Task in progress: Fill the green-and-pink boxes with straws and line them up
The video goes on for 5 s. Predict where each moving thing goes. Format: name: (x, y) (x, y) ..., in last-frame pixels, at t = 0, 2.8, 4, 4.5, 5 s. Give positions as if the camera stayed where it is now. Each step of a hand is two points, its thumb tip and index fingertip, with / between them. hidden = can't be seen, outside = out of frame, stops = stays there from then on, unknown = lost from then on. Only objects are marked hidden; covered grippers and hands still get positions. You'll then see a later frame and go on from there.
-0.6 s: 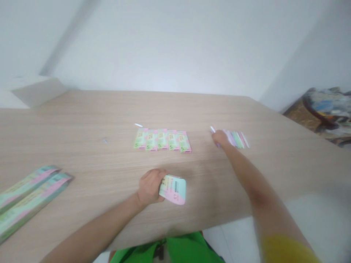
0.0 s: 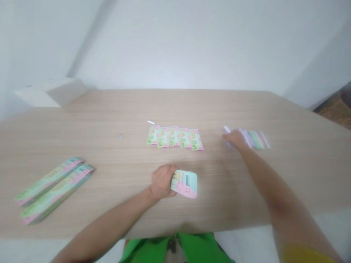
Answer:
green-and-pink straw box: (183, 183) (175, 166) (171, 189) (167, 175) (166, 167)
bunch of pastel straws: (229, 135) (233, 138) (202, 161) (234, 135) (238, 138)
left hand: (178, 183)/(179, 168) (177, 178)/(185, 166) (173, 204)/(180, 197) (172, 182)/(177, 177) (167, 168)/(176, 168)
right hand: (224, 136)/(231, 136) (212, 138)/(204, 143) (197, 149)/(191, 152) (225, 135)/(223, 132) (233, 135)/(237, 134)

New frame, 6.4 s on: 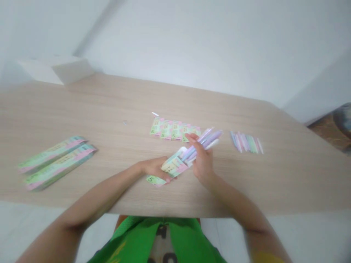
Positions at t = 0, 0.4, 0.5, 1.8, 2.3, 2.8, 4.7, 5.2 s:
green-and-pink straw box: (170, 167) (172, 169) (172, 171) (167, 157) (169, 152) (167, 149) hidden (171, 151)
bunch of pastel straws: (201, 145) (198, 151) (197, 151) hidden (176, 132) (176, 135) hidden (172, 145)
left hand: (171, 184)/(178, 177) (172, 189)/(179, 180) (172, 188)/(180, 179) (169, 168)/(175, 161) (173, 164)/(173, 161) (172, 155)/(168, 157) unknown
right hand: (192, 140)/(191, 136) (187, 148)/(184, 142) (186, 147)/(184, 140) unknown

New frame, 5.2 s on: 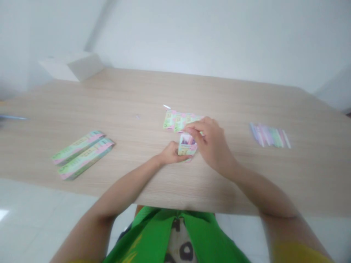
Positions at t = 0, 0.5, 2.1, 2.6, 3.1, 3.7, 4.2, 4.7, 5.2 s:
green-and-pink straw box: (187, 145) (187, 147) (188, 152) (195, 150) (191, 149) (187, 149) (192, 154) (185, 160) (199, 151)
bunch of pastel straws: (188, 139) (188, 140) (189, 146) (195, 142) (193, 144) hidden hidden hidden hidden
left hand: (190, 158)/(186, 156) (190, 160)/(186, 157) (190, 165)/(189, 157) (194, 161)/(186, 132) (192, 156)/(189, 139) (186, 145)/(189, 134) (200, 153)/(191, 142) (190, 166)/(183, 149) (201, 158)/(191, 146)
right hand: (188, 129)/(184, 130) (191, 143)/(187, 137) (206, 146)/(197, 143) (205, 130)/(199, 129) (204, 140)/(195, 135) (197, 142)/(199, 139) (200, 134)/(194, 132) unknown

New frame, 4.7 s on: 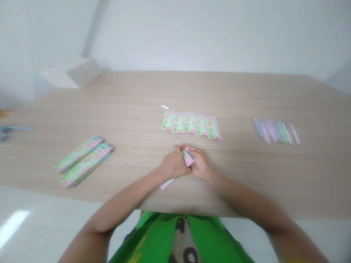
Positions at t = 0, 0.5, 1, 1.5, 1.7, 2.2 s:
green-and-pink straw box: (184, 161) (197, 153) (199, 141) (194, 144) (193, 140) (196, 145)
left hand: (189, 168)/(182, 151) (200, 159)/(189, 147) (208, 144)/(195, 133) (202, 144)/(193, 133) (203, 142)/(193, 132) (200, 146)/(195, 137)

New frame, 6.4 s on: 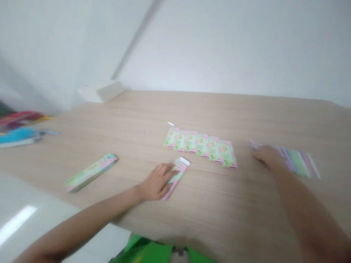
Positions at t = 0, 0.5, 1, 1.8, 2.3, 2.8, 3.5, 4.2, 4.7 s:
green-and-pink straw box: (174, 178) (179, 182) (179, 176) (204, 185) (210, 203) (209, 195) (215, 177) (210, 184) (208, 182)
bunch of pastel straws: hidden (262, 157) (297, 163) (295, 161) (290, 155) (267, 151) (283, 173) (268, 182) (244, 174)
left hand: (172, 186)/(180, 173) (168, 197)/(177, 185) (174, 184)/(174, 167) (205, 191)/(206, 176) (215, 198)/(212, 186) (212, 195)/(211, 181) (220, 194)/(205, 171) (217, 193)/(208, 175) (214, 189)/(204, 172)

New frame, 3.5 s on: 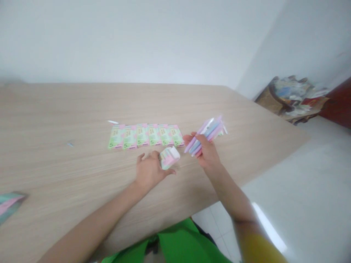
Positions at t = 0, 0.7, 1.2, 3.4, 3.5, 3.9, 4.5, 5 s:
green-and-pink straw box: (168, 159) (165, 166) (162, 165) (137, 154) (136, 154) (136, 151) (139, 149) (138, 153)
bunch of pastel straws: (205, 136) (197, 145) (184, 146) (137, 142) (133, 142) (146, 138) (139, 142) (141, 145)
left hand: (174, 170)/(159, 157) (172, 170)/(161, 159) (169, 168)/(156, 158) (149, 155)/(132, 150) (148, 155)/(130, 151) (148, 152)/(129, 150) (149, 154)/(132, 144) (149, 157)/(132, 148)
right hand: (195, 134)/(193, 134) (185, 145)/(186, 143) (175, 145)/(171, 144) (118, 147)/(136, 135) (116, 155)/(133, 135) (138, 113)/(134, 108) (124, 131)/(120, 130) (129, 152)/(134, 146)

